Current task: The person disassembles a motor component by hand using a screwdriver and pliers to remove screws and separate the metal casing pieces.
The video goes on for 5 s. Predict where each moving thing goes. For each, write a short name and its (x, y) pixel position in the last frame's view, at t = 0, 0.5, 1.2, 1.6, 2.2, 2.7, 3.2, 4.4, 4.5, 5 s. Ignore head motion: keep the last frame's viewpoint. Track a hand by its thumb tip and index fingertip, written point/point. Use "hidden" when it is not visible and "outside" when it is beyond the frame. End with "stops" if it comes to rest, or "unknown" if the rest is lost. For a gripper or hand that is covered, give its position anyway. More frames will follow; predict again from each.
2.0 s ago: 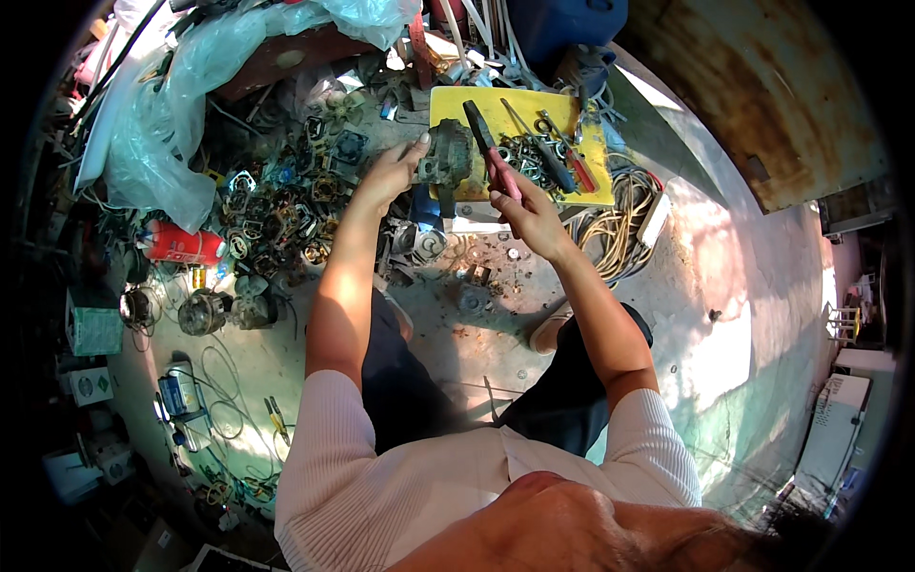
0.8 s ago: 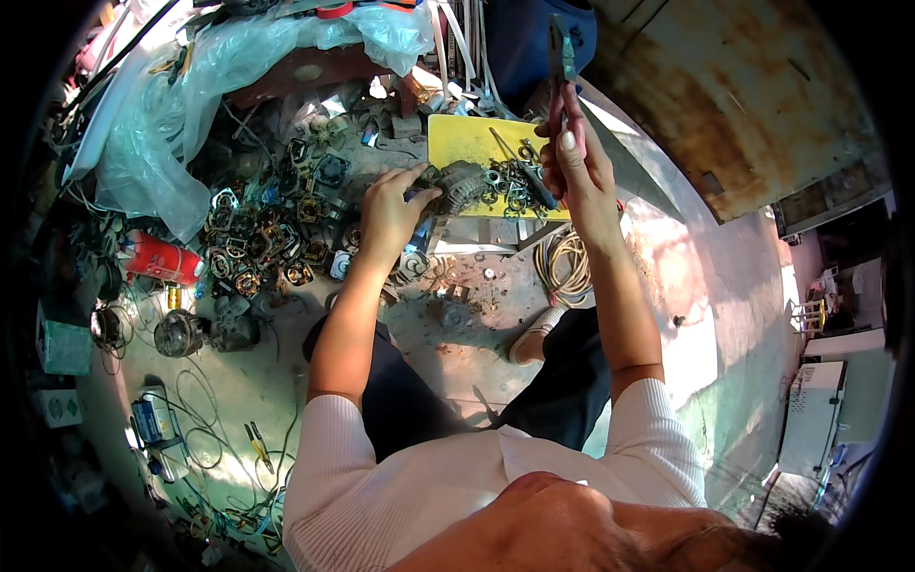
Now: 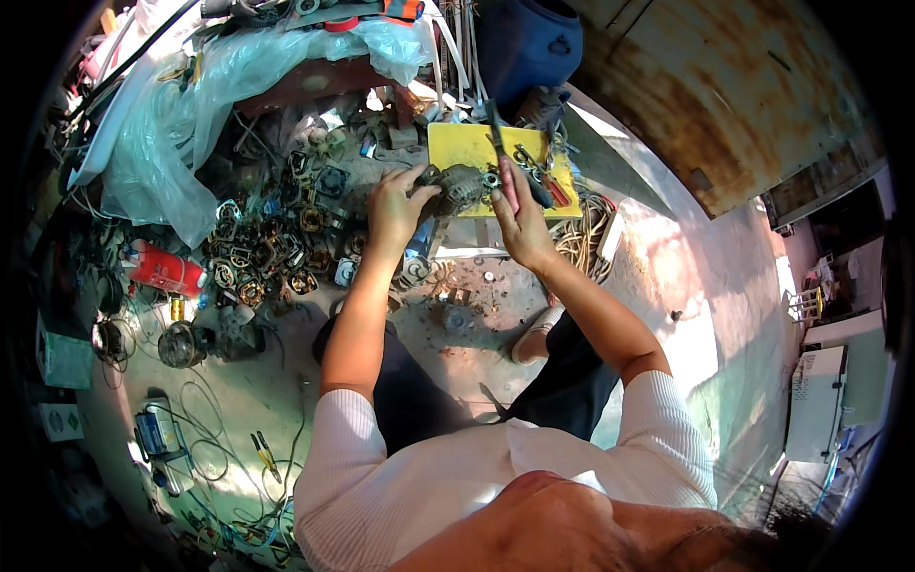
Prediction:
red-handled pliers: (502, 154) (513, 158) (536, 126) (484, 181) (574, 174) (555, 158) stops
gray ribbed motor end cover: (470, 184) (475, 187) (464, 188) (460, 193) (472, 194) (476, 193) (467, 200) (477, 233) stops
motor end cover with mounting bracket: (436, 186) (440, 188) (431, 189) (431, 192) (449, 188) (455, 188) (443, 196) (447, 226) stops
yellow stator with copper windings: (452, 187) (456, 190) (447, 191) (446, 193) (460, 190) (465, 190) (454, 197) (457, 231) stops
left hand: (433, 189)/(422, 166) (440, 189)/(429, 166) (433, 192)/(421, 170) (433, 194)/(421, 171) (452, 215)/(434, 196) (468, 230)/(448, 211) (451, 234)/(420, 190) (459, 227)/(455, 227) (458, 227)/(455, 231) (463, 229)/(458, 237)
right hand: (501, 187)/(514, 156) (511, 192)/(527, 167) (525, 175)/(545, 165) (496, 223)/(513, 205) (573, 196)/(585, 183) (529, 183)/(539, 158) (462, 232)/(473, 173) (479, 263)/(477, 195) (480, 265)/(476, 200) (484, 267)/(482, 205)

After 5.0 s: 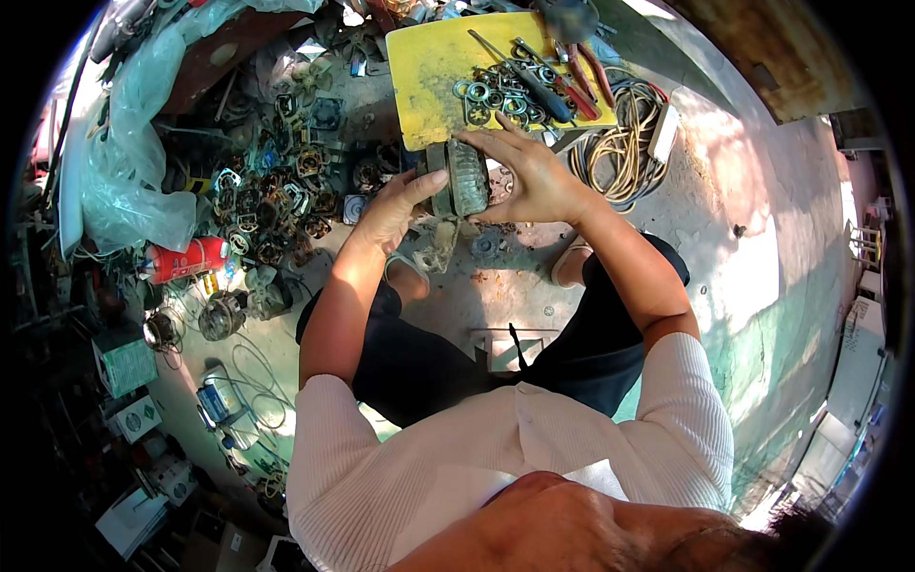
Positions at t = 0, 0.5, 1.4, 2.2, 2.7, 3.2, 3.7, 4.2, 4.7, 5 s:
gray ribbed motor end cover: (472, 176) (476, 178) (489, 173) (493, 153) (497, 150) (509, 169) (508, 177) (515, 138) (480, 154) (446, 126)
motor end cover with mounting bracket: (427, 172) (428, 172) (421, 170) (420, 163) (417, 162) (413, 180) (406, 214) (415, 213) (354, 194) (338, 191)
yellow stator with copper windings: (443, 177) (447, 179) (445, 175) (448, 163) (448, 161) (445, 185) (429, 194) (436, 193) (367, 167) (347, 163)
metal rotor with shaft: hidden hidden hidden hidden hidden (450, 186) (430, 195) (436, 193) (368, 165) (350, 162)
left hand: (440, 171)/(451, 170) (446, 173)/(455, 170) (429, 167)/(448, 161) (448, 170)/(442, 141) (451, 180)/(438, 140) (415, 196)/(441, 164) (375, 190)/(432, 168) (388, 177)/(445, 166) (320, 175)/(350, 154) (295, 173)/(331, 150)
right hand: (479, 214)/(462, 133) (485, 218)/(467, 134) (492, 210)/(482, 125) (479, 190)/(493, 106) (497, 176)/(490, 116) (526, 185)/(496, 131) (527, 192)/(497, 166) (534, 146)/(511, 126) (504, 156)/(485, 126) (466, 123)/(460, 105)

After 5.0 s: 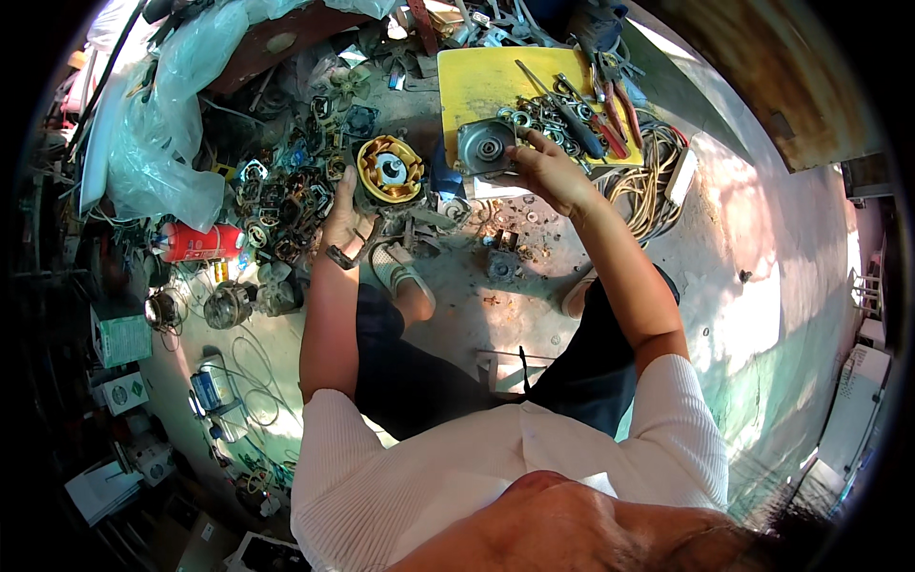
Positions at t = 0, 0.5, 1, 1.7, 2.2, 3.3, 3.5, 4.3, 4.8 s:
gray ribbed motor end cover: (488, 147) (470, 129) stops
motor end cover with mounting bracket: (376, 194) (406, 186) (454, 201) (481, 214) (488, 220) (493, 222) (490, 226) stops
yellow stator with copper windings: (389, 169) (439, 187) (482, 202) (504, 217) (512, 222) (518, 224) (517, 228) stops
metal rotor with shaft: (392, 169) (440, 186) hidden hidden hidden hidden hidden hidden hidden
left hand: (338, 170)/(374, 154) (403, 188)/(429, 177) (474, 235)/(462, 176) (497, 253)/(480, 190) (498, 248)/(494, 202) (502, 253)/(495, 202) (504, 264)/(493, 199) (507, 265)/(493, 209) (508, 253)/(505, 228)
right hand: (508, 147)/(501, 130) (471, 181)/(469, 157) (478, 247)/(480, 179) (504, 263)/(509, 192) (518, 261)/(505, 212) (514, 263)/(510, 199) (516, 270)/(518, 193) (521, 277)/(518, 204) (518, 269)/(507, 233)

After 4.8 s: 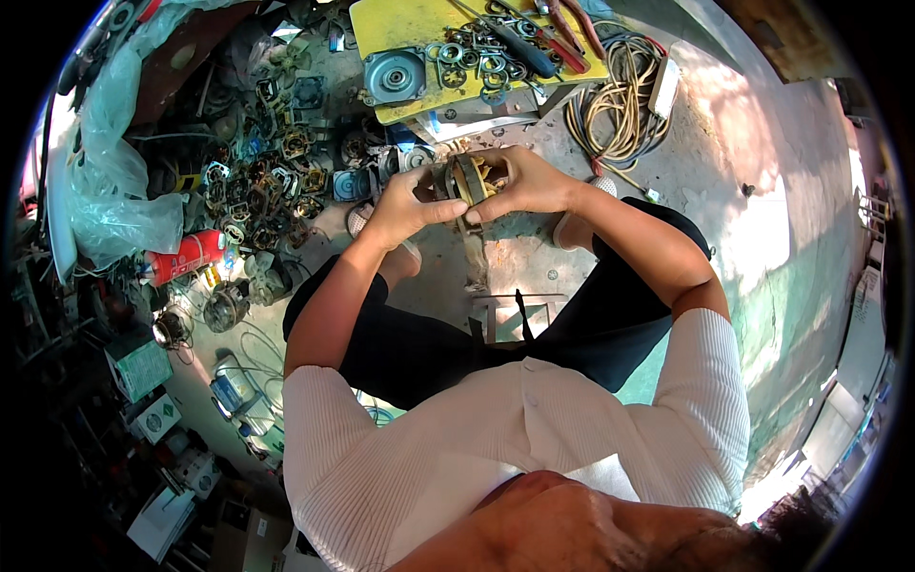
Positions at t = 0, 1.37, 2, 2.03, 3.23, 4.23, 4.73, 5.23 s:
motor end cover with mounting bracket: (445, 183) (463, 223) (463, 219) (462, 218) (392, 161) (171, 204) (150, 239) (211, 178)
yellow stator with copper windings: (473, 180) (493, 220) (493, 216) (492, 214) (511, 148) (419, 196) (280, 184) hidden
metal rotor with shaft: hidden hidden hidden hidden (416, 161) (160, 194) (143, 233) (216, 168)
left hand: (462, 204)/(460, 175) (479, 262)/(465, 193) (481, 258)/(461, 193) (479, 257)/(460, 189) (404, 194)/(386, 127) (153, 231)/(165, 186) (139, 278)/(141, 216) (195, 218)/(207, 144)
right hand: (475, 221)/(461, 180) (495, 265)/(485, 183) (498, 262)/(487, 180) (496, 261)/(486, 179) (514, 188)/(506, 109) (415, 173)/(414, 189) (281, 169)/(308, 184) (431, 222)/(433, 219)

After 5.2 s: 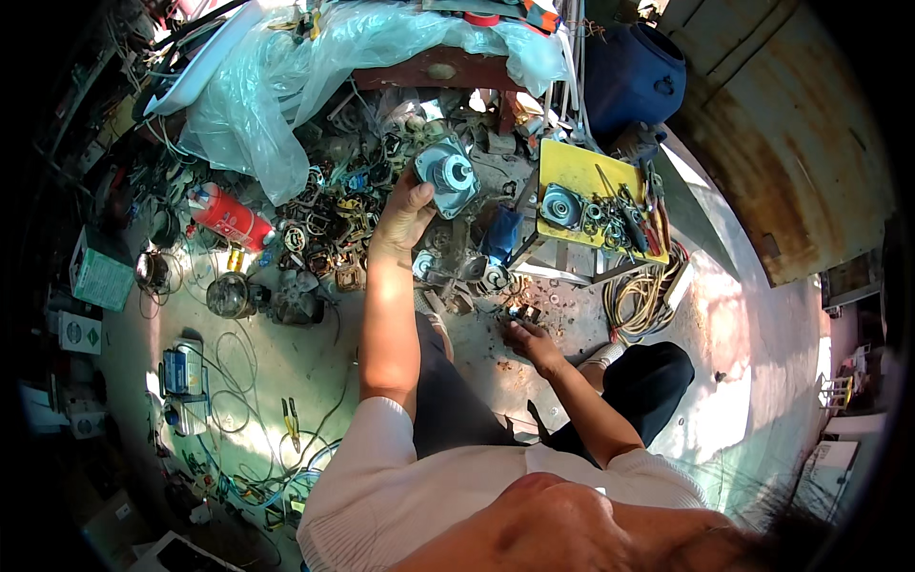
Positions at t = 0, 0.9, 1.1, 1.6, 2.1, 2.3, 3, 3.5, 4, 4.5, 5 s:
motor end cover with mounting bracket: (445, 176) (563, 372) (560, 393) (576, 458) (575, 497) (574, 501) (512, 297) (514, 247) (486, 216) (489, 231) (491, 257)
metal rotor with shaft: (456, 173) (590, 388) (593, 406) (612, 465) (613, 505) (613, 508) (667, 377) (649, 302) (584, 167) (578, 168) (577, 172)
left hand: (427, 190)/(441, 151) (555, 409)/(600, 336) (552, 422)/(602, 365) (564, 479)/(625, 438) (575, 499)/(624, 489) (565, 500)/(607, 495) (516, 340)/(522, 228) (511, 257)/(523, 217) (456, 211)/(495, 188) (463, 242)/(502, 182) (462, 282)/(508, 198)
right hand: (513, 323)/(506, 324) (565, 388)/(561, 369) (565, 411)/(565, 394) (579, 474)/(578, 450) (576, 514)/(589, 470) (583, 512)/(593, 473) (642, 379)/(649, 350) (631, 313)/(641, 283) (569, 174)/(587, 164) (573, 174)/(589, 161) (598, 256)/(606, 242)

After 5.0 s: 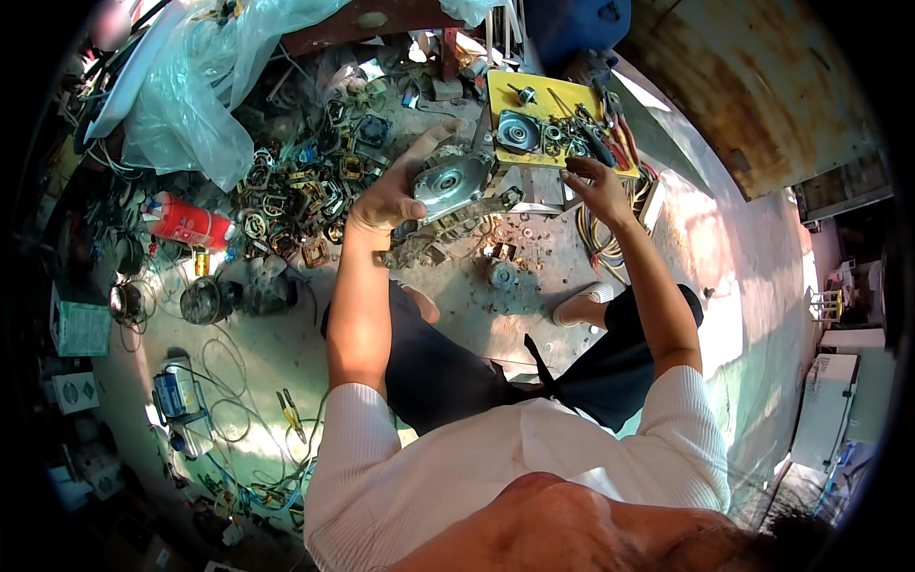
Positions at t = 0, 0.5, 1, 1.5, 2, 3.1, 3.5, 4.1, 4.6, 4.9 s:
motor end cover with mounting bracket: (449, 184) (468, 203) (475, 149) (477, 146) (474, 151) (513, 198) (528, 205) (528, 199) (489, 194) (472, 193)
left hand: (421, 213)/(457, 124) (447, 235)/(489, 138) (453, 129)/(479, 134) (452, 125)/(481, 132) (451, 130)/(477, 134) (515, 228)/(519, 159) (517, 217)/(506, 166) (530, 225)/(530, 185) (514, 209)/(489, 178) (500, 203)/(471, 178)
right hand: (563, 176)/(568, 161) (648, 235)/(627, 233) (821, 450)/(771, 475) (809, 481)/(765, 497) (824, 445)/(771, 483) (523, 227)/(498, 231) (540, 225)/(537, 230) (553, 220)/(530, 225) (548, 213)/(544, 218) (585, 138)/(598, 134)

